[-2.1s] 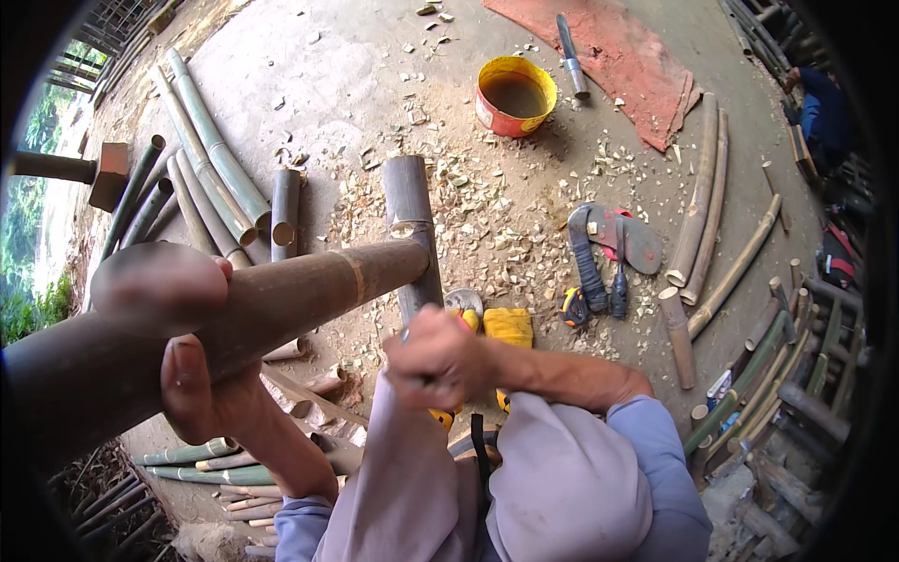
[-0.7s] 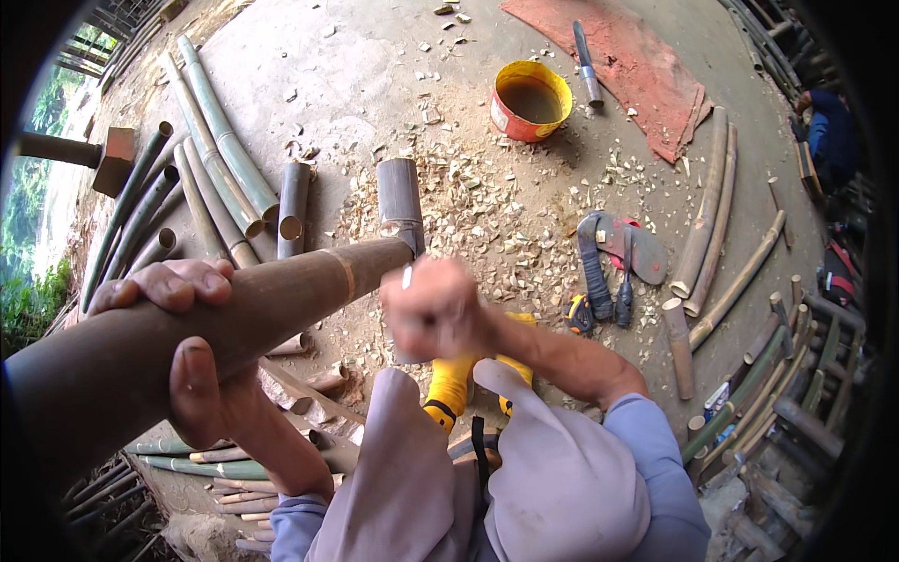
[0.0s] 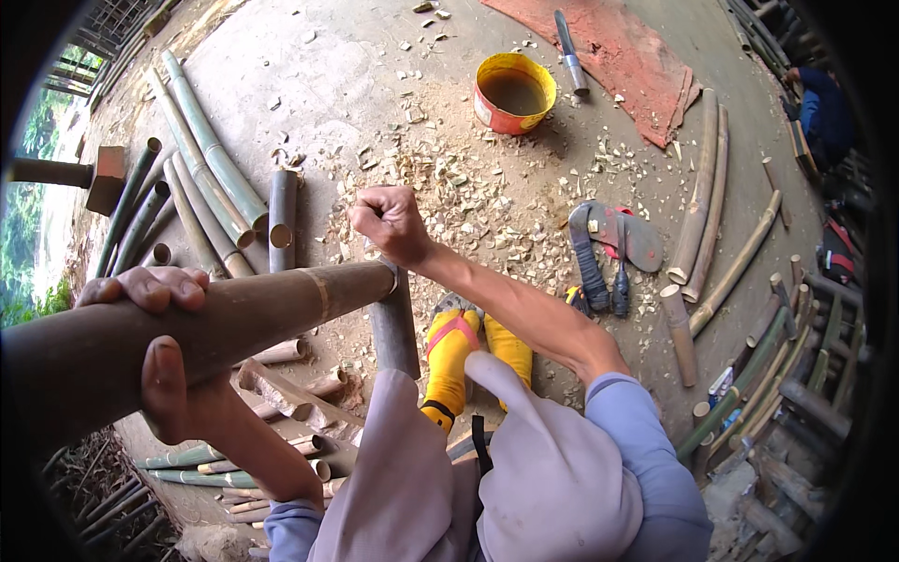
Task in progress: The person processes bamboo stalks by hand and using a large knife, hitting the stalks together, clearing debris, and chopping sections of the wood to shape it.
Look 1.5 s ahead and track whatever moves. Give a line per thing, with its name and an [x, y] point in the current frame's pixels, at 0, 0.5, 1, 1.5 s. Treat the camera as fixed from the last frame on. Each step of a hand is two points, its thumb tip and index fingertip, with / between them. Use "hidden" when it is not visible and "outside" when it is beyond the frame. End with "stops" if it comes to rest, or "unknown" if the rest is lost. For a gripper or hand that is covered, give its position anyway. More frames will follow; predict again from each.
long brown bamboo pole: [225, 320] [219, 298] [403, 164] [737, 287]
short dark bamboo tube with a side hole: [392, 302] [363, 242] [383, 299] [383, 299]
left hand: [166, 366]/[113, 273] [120, 349]/[88, 251] [430, 214]/[402, 115] [384, 332]/[379, 314]
right hand: [356, 208]/[380, 226] [382, 359]/[401, 357] [445, 345]/[459, 296] [661, 342]/[666, 343]

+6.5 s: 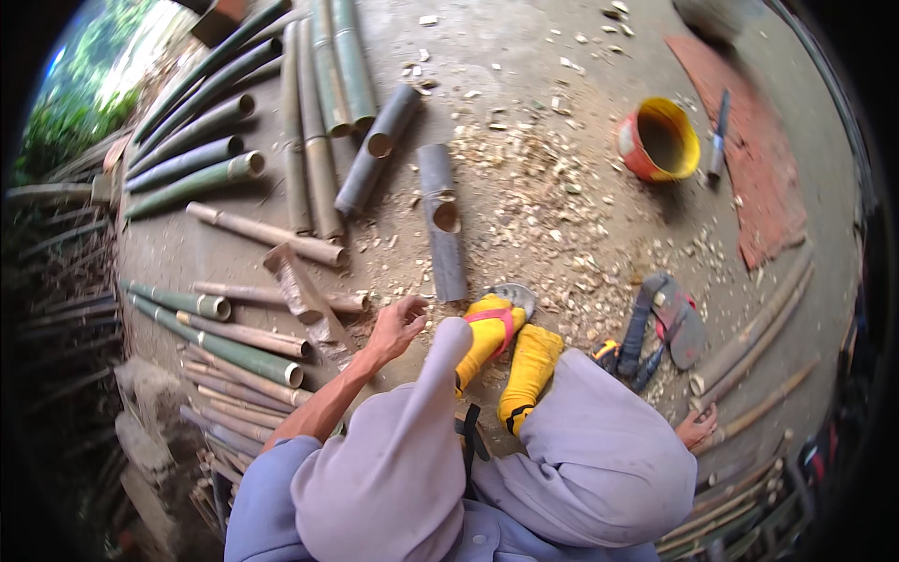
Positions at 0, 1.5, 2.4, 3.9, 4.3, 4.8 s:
short dark bamboo tube with a side hole: [442, 222] [442, 222] [442, 222] [442, 187] [444, 188] [426, 187]
large knife with a grey handle: [719, 136] [719, 136] [719, 136] [716, 128] [753, 123] hidden
pale wooden chopping block: [303, 295] [422, 283] [461, 297] [490, 286] stops
small brown wood piece: hidden [571, 439] [508, 235] [506, 240] [506, 240] hidden
left hand: [426, 317]/[426, 303] [351, 305]/[322, 277] [426, 344]/[409, 299] [465, 238]/[430, 216] [466, 238]/[431, 219] [439, 163]/[415, 140]
right hand: [693, 408]/[711, 403] [545, 460]/[576, 454] [518, 283]/[536, 252] [704, 163]/[721, 158] [729, 158]/[728, 151] [839, 253]/[844, 221]

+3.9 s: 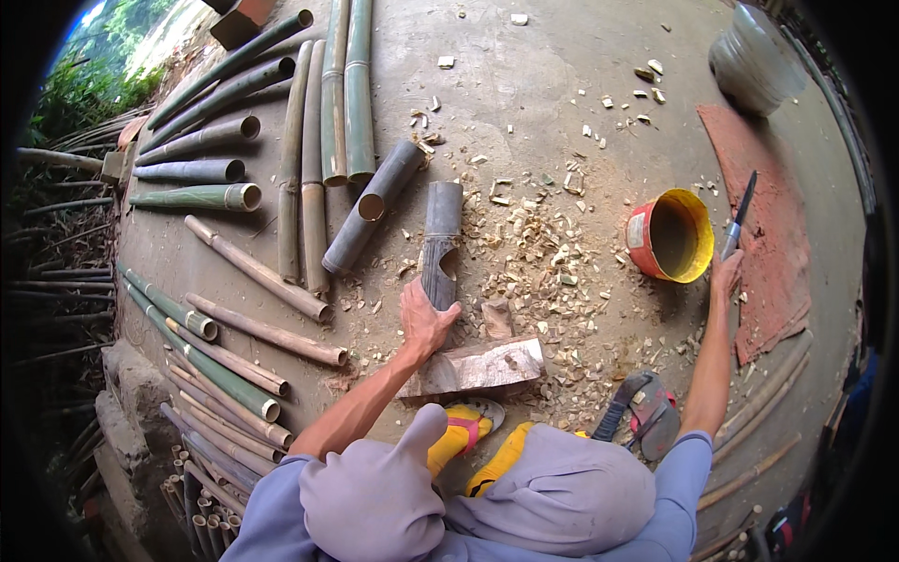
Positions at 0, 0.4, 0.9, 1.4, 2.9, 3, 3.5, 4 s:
short dark bamboo tube with a side hole: [441, 250] [443, 252] [416, 280] [366, 366] [401, 355] [405, 355] [400, 350] [394, 357]
large knife with a grey handle: [739, 219] [781, 231] hidden hidden [509, 394] [517, 368] [531, 357] [532, 355]
left hand: [457, 306]/[425, 276] [457, 306]/[425, 278] [432, 270]/[414, 220] [384, 417]/[344, 302] [419, 335]/[378, 270] [427, 332]/[385, 278] [404, 307]/[369, 267] [395, 308]/[354, 281]
right hand: [719, 252]/[737, 249] [746, 263]/[747, 253] [823, 426]/[841, 385] outside/[763, 561] [494, 448]/[521, 433] [505, 426]/[530, 410] [512, 412]/[545, 396] [519, 418]/[545, 397]

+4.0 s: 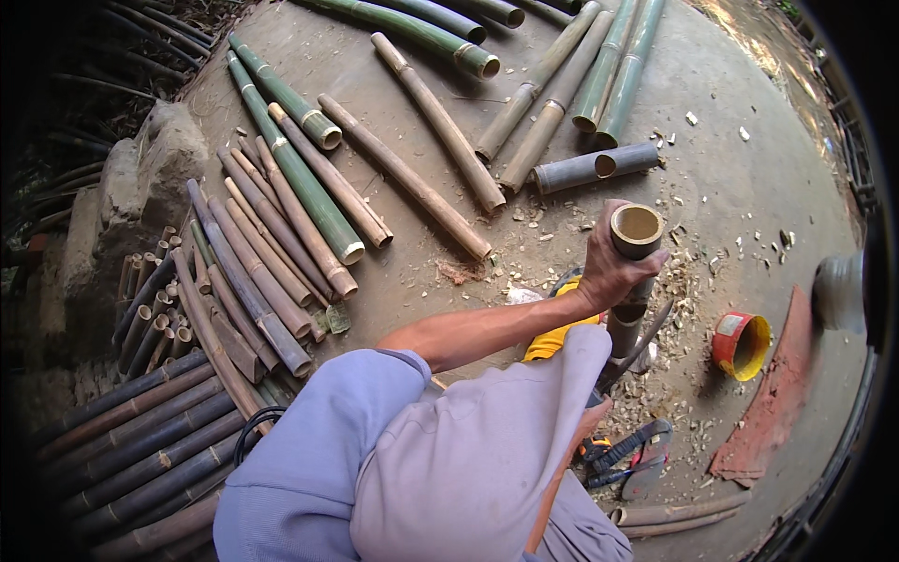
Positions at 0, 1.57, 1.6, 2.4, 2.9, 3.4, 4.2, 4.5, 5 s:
short dark bamboo tube with a side hole: [629, 288] [615, 279] [615, 282] [627, 299] [615, 295] [623, 305] [603, 291] [610, 290] [617, 297]
large knife with a grey handle: [632, 355] [633, 338] [633, 338] [615, 351] [633, 336] [648, 327] [629, 330] [626, 331] [633, 326]
left hand: [665, 258]/[640, 216] [617, 230]/[612, 206] [615, 231]/[611, 207] [632, 253]/[628, 208] [606, 248]/[618, 206] [619, 279]/[627, 218] [590, 234]/[595, 199] [601, 228]/[604, 202] [617, 237]/[610, 199]
right hand: [577, 399]/[603, 395] [578, 385]/[600, 388] [579, 384]/[600, 388] [589, 371]/[606, 380] [587, 374]/[601, 380] [590, 377]/[604, 385] [582, 374]/[600, 381] [579, 376]/[594, 382] [586, 371]/[600, 379]

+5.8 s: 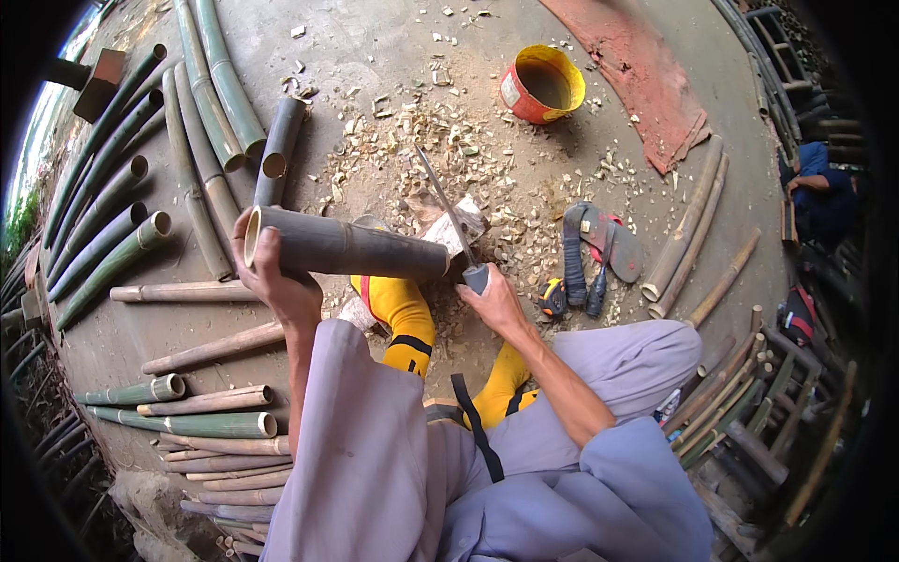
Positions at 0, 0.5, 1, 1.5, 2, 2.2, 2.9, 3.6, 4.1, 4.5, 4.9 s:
short dark bamboo tube with a side hole: [348, 249] [349, 256] [352, 259] [344, 255] [342, 263] [350, 265] [341, 268] [342, 279] [328, 231] [307, 253] [357, 249]
large knife with a grey handle: [449, 214] [449, 212] [454, 205] [451, 205] [447, 181] [452, 254] [447, 183] [439, 215] [439, 215] [447, 214] [455, 194]
left hand: [264, 237]/[250, 213] [263, 247]/[242, 225] [285, 274]/[260, 224] [256, 251]/[241, 226] [266, 272]/[243, 239] [278, 283]/[250, 238] [259, 273]/[219, 252] [265, 300]/[234, 270] [338, 250]/[317, 209] [331, 274]/[298, 216] [318, 233]/[279, 197]

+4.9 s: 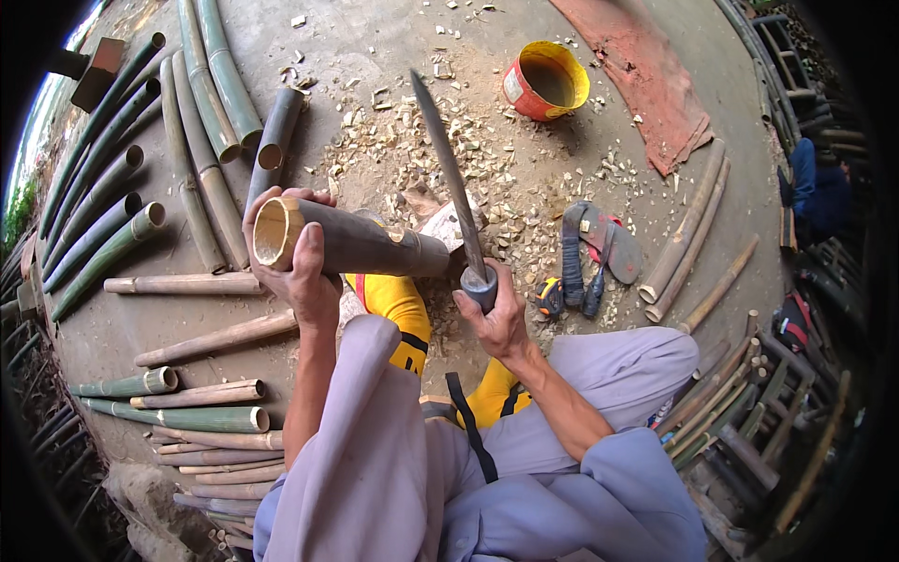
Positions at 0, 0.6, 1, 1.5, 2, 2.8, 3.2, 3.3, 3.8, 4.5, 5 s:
large knife with a grey handle: [455, 188] [439, 247] [437, 223] [435, 217] [437, 207] [419, 212] [462, 153] [443, 243] [431, 210] [445, 162] [421, 209]
left hand: [310, 227]/[271, 188] [274, 248]/[250, 202] [268, 245]/[257, 195] [265, 229]/[238, 212] [265, 267]/[239, 216] [270, 271]/[255, 200] [281, 222]/[254, 185] [285, 229]/[257, 188] [275, 263]/[257, 201] [265, 260]/[243, 216] [289, 270]/[267, 206]
right hand: [458, 293]/[481, 263] [452, 283]/[471, 272] [450, 288]/[466, 278] [452, 280]/[473, 267] [454, 278]/[470, 269] [446, 287]/[465, 272] [453, 284]/[476, 260] [453, 277]/[473, 266] [452, 277]/[469, 267] [445, 279]/[465, 266] [446, 284]/[465, 273]

